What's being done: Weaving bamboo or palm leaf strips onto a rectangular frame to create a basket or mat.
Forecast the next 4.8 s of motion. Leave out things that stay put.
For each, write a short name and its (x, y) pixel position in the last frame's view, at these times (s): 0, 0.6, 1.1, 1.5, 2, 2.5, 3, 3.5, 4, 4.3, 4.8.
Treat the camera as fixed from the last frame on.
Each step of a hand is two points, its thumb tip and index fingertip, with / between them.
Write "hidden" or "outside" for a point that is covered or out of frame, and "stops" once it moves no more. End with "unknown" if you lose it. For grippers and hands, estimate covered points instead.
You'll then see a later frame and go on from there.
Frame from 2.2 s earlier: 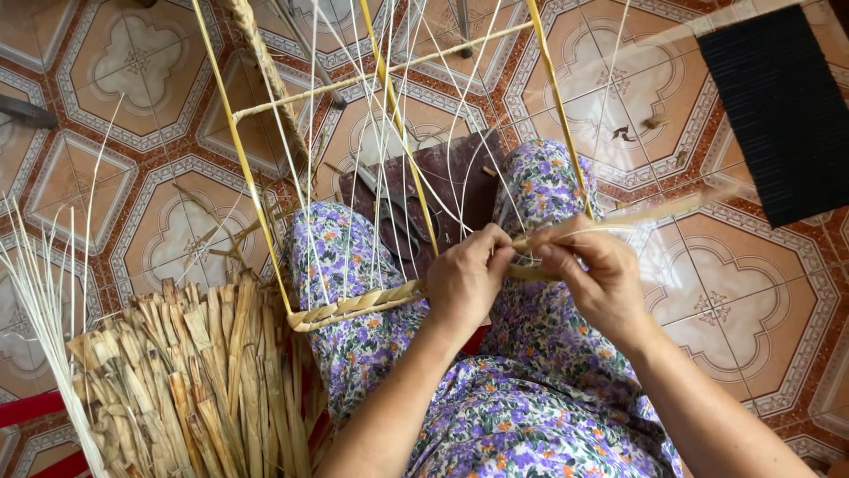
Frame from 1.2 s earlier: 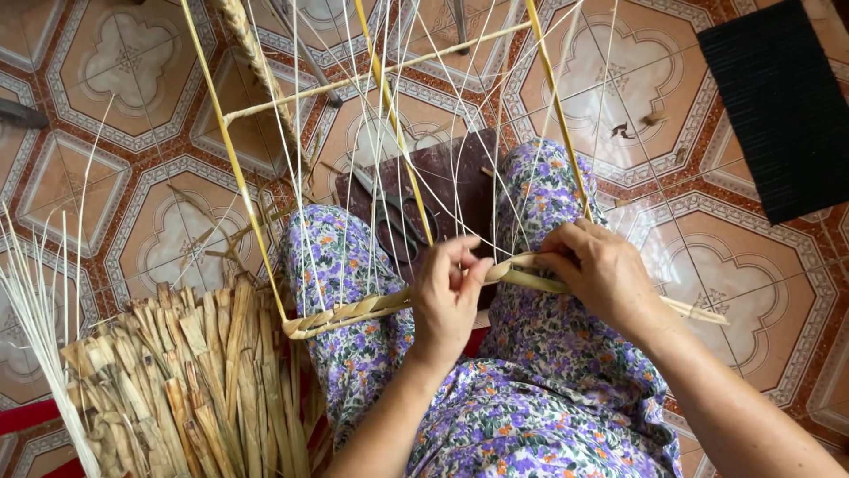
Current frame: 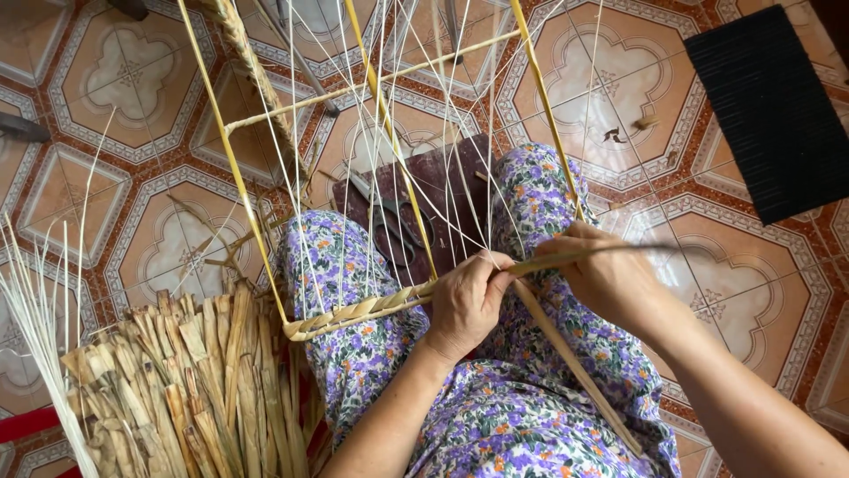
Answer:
pointed tan leaf strip: (573, 358) (574, 360) (582, 349) (628, 326) (626, 325) (631, 324) (621, 347) (582, 247) (637, 235) (552, 204) (602, 230)
greenish tan leaf strip: (604, 250) (629, 232) (628, 235) (599, 184) (632, 244) (598, 256) (555, 264) (567, 268) (579, 272) (565, 280) (561, 275)
left hand: (513, 265)/(504, 263) (516, 271)/(509, 267) (510, 264)/(506, 259) (523, 247)/(521, 252) (527, 248)/(529, 246) (537, 262)/(519, 259) (519, 244)/(511, 248) (541, 264)/(527, 257) (531, 255)/(526, 252) (514, 248)/(510, 244) (527, 253)/(528, 249)
right hand: (556, 246)/(534, 256) (534, 248)/(545, 240) (511, 240)/(522, 236) (576, 221)/(572, 228) (565, 269)/(571, 248) (563, 257)/(586, 256) (552, 308)/(560, 290) (563, 260)/(556, 245) (546, 257)/(538, 238) (548, 257)/(544, 254) (550, 265)/(544, 240)

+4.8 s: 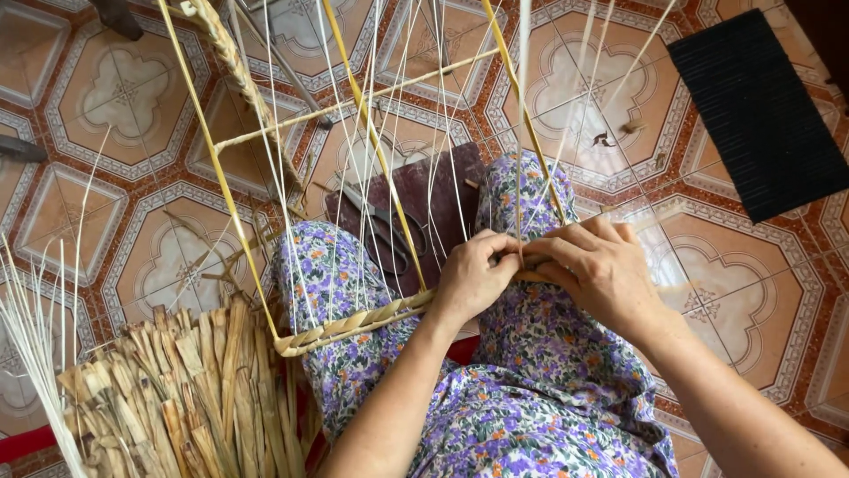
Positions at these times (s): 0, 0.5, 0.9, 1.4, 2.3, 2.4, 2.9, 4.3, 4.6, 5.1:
pointed tan leaf strip: (590, 232) (585, 272) (589, 263) (571, 285) (570, 272) (567, 272) (562, 277) (537, 315) (543, 310) (574, 296)
greenish tan leaf strip: (550, 279) (552, 287) (574, 284) (570, 217) (604, 195) (607, 206) (556, 248) (539, 265) (538, 266) (556, 258)
long golden leaf strip: hidden hidden hidden hidden hidden hidden hidden (212, 343) (181, 343) (357, 292)
left hand: (518, 258)/(518, 253) (508, 257)/(495, 240) (522, 251)/(515, 249) (533, 256)/(525, 254) (553, 250)/(550, 240) (555, 249)/(553, 237) (552, 239)/(545, 248) (221, 356)/(225, 356) (180, 347)/(186, 344) (467, 240)/(475, 219)
right hand: (539, 269)/(533, 244) (542, 264)/(544, 257) (567, 295)/(579, 272) (576, 253)/(570, 240) (556, 248)/(559, 227) (570, 247)/(571, 227) (574, 248)/(589, 235) (565, 256)/(565, 256) (563, 256)/(565, 256) (579, 254)/(577, 238)

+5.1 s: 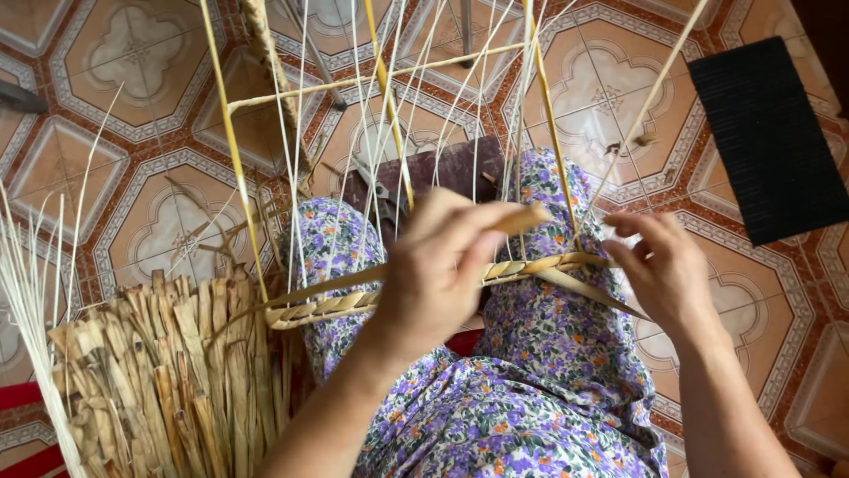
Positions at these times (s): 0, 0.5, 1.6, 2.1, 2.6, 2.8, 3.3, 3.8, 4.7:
pointed tan leaf strip: (590, 292) (590, 292) (615, 286) (605, 287) (581, 200) (579, 200) (578, 186) (574, 252) (617, 243)
greenish tan leaf strip: (577, 259) (605, 258) hidden hidden hidden hidden hidden hidden hidden
long golden leaf strip: (385, 272) (658, 190) (591, 253) (600, 263) (581, 269) (574, 267) (607, 277) (615, 299) (616, 305)
left hand: (501, 230)/(511, 209) (596, 296)/(586, 283) (563, 278)/(553, 274) (561, 248)/(551, 247) (568, 246)/(556, 249) (567, 243)/(555, 248) (560, 237)/(556, 232) (572, 273)/(546, 237) (581, 267)/(580, 249)
right hand: (598, 258)/(596, 242) (800, 239)/(779, 245) (572, 262)/(564, 243) (595, 312)/(606, 299) (578, 229)/(597, 204) (573, 234)/(574, 217) (586, 223)/(571, 205) (579, 231)/(568, 204) (598, 254)/(591, 249)

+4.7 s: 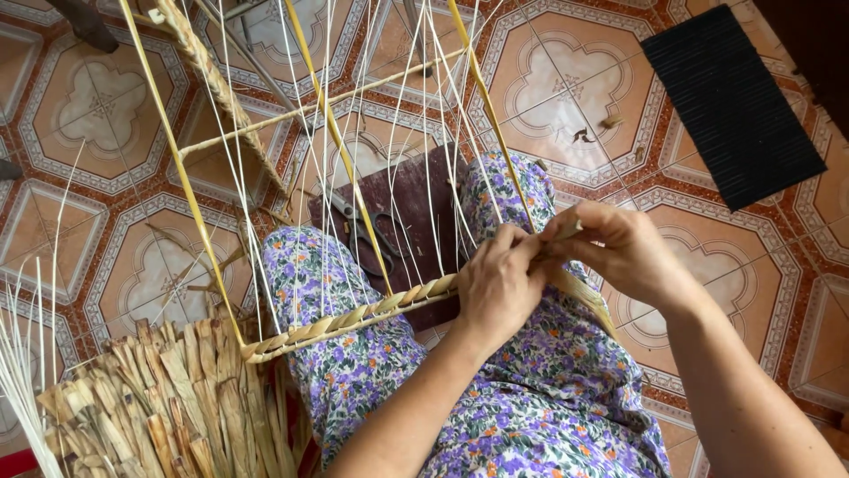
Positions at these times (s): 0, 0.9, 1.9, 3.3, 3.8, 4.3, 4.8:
pointed tan leaf strip: (557, 239) (531, 235) (530, 238) (519, 250) (519, 239) (537, 244) (536, 246)
long golden leaf strip: (584, 295) (569, 280) (610, 299) (565, 198) (545, 188) (470, 208) (448, 306)
left hand: (545, 261)/(542, 243) (543, 237)/(543, 239) (533, 236)/(540, 235) (512, 243)/(514, 241) (524, 231)/(514, 211) (529, 232)/(525, 238) (503, 302)/(508, 292)
right hand: (556, 247)/(550, 242) (561, 298)/(554, 248) (577, 278)/(561, 245) (535, 259)/(541, 209) (542, 257)/(544, 220) (551, 244)/(548, 221) (548, 255)/(532, 232)

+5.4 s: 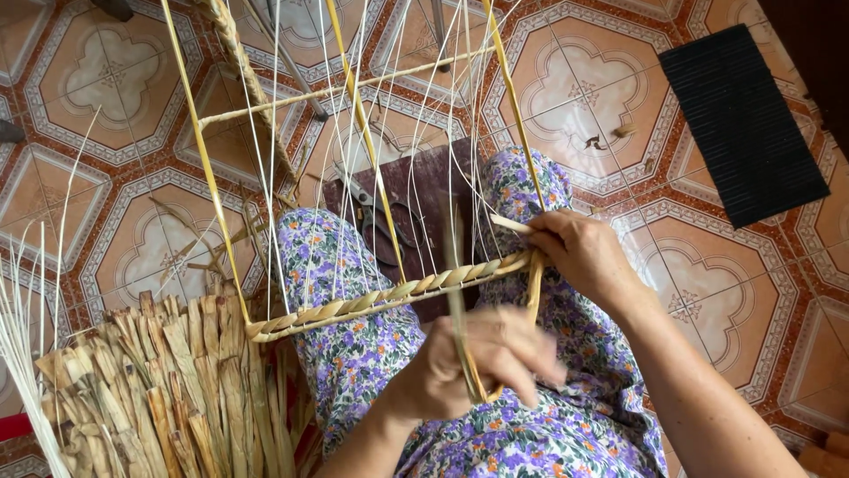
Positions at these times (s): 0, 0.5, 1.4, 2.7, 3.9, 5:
long golden leaf strip: (478, 388) (440, 303) (420, 275) (476, 372) (480, 396) (480, 397)
left hand: (507, 363)/(519, 402) (529, 246)/(509, 263) (523, 254)/(512, 232) (441, 406)/(438, 418) (218, 322)/(204, 336) (101, 178)/(113, 176)
right hand: (531, 238)/(531, 230) (535, 242)/(531, 226) (535, 245)/(528, 233) (544, 224)/(546, 221) (544, 225)/(545, 230) (552, 237)/(554, 225)

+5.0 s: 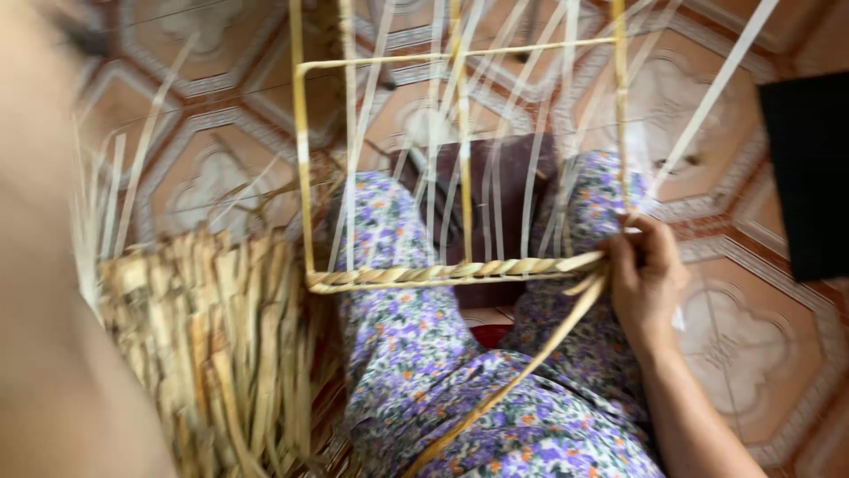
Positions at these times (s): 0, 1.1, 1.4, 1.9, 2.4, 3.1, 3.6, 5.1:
long golden leaf strip: (517, 378) (530, 364) (490, 378) (569, 249) (492, 188) (465, 208) (418, 99) (402, 242)
long tan leaf strip: hidden (413, 292) (414, 291) (410, 294) (408, 291) (392, 348) (489, 306) (392, 346)
left hand: (288, 72)/(313, 68) (590, 247)/(580, 247) (574, 263)/(565, 250) (554, 249)/(549, 249) (555, 251)/(544, 244) (571, 232)/(566, 223) (463, 101)/(509, 151) (564, 255)/(548, 248)
right hand: (620, 234)/(625, 222) (619, 253)/(621, 250) (597, 221)/(600, 224) (579, 249)/(575, 225) (576, 236)/(583, 226) (585, 234)/(587, 222) (571, 235)/(567, 235) (573, 229)/(574, 232)

